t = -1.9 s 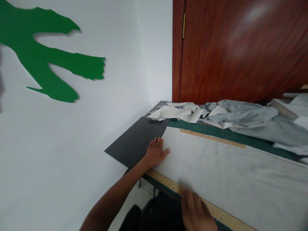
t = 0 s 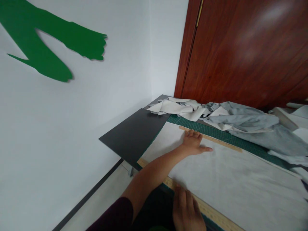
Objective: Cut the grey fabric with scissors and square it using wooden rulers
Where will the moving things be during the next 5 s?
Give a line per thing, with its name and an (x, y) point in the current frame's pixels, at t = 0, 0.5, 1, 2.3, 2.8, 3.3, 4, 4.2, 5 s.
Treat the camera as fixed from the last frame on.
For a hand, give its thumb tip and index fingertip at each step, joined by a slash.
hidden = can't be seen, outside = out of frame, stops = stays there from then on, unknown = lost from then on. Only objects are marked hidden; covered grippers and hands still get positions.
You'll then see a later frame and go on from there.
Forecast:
short wooden ruler: (209, 138) (205, 138) (193, 135) stops
left hand: (213, 150)/(202, 137) (208, 145)/(195, 135) (198, 137)/(183, 128) (196, 138)/(192, 137) (198, 139)/(192, 135) (221, 175)/(215, 163) (202, 153)/(204, 154) (204, 164)/(209, 166) (166, 147)/(167, 143)

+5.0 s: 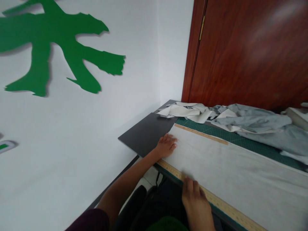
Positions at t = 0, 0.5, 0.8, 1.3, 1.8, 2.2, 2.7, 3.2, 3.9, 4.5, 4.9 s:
left hand: (174, 145)/(176, 142) (184, 150)/(187, 140) (203, 164)/(196, 146) (200, 137)/(187, 129) (203, 138)/(198, 128) (204, 139)/(199, 135) (204, 143)/(201, 138) (209, 145)/(204, 136) stops

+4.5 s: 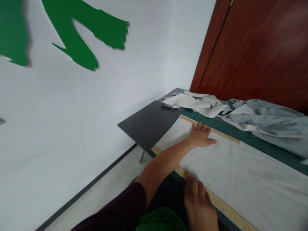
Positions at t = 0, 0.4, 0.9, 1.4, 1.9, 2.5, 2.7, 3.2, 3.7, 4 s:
right hand: (194, 193)/(186, 179) (196, 194)/(188, 179) (193, 188)/(189, 174) (190, 186)/(189, 174) (181, 182)/(187, 173) (233, 211)/(222, 194) outside outside outside outside

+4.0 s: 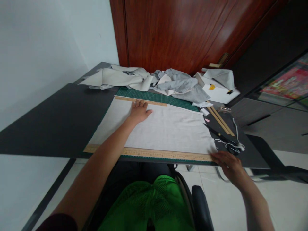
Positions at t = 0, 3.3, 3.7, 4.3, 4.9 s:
left hand: (152, 110)/(147, 103) (147, 108)/(137, 103) (150, 112)/(142, 104) (151, 111)/(144, 104) (151, 111)/(145, 104)
right hand: (218, 159)/(212, 156) (155, 166)/(142, 155) (152, 167)/(140, 154) (152, 168)/(142, 154) (150, 169)/(141, 155)

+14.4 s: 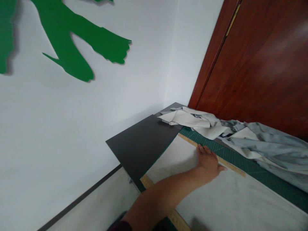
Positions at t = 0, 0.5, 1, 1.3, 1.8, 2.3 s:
left hand: (227, 167)/(211, 151) (227, 167)/(211, 152) (224, 166)/(210, 150) (245, 184)/(237, 163) (259, 224)/(258, 196) (254, 212)/(252, 192)

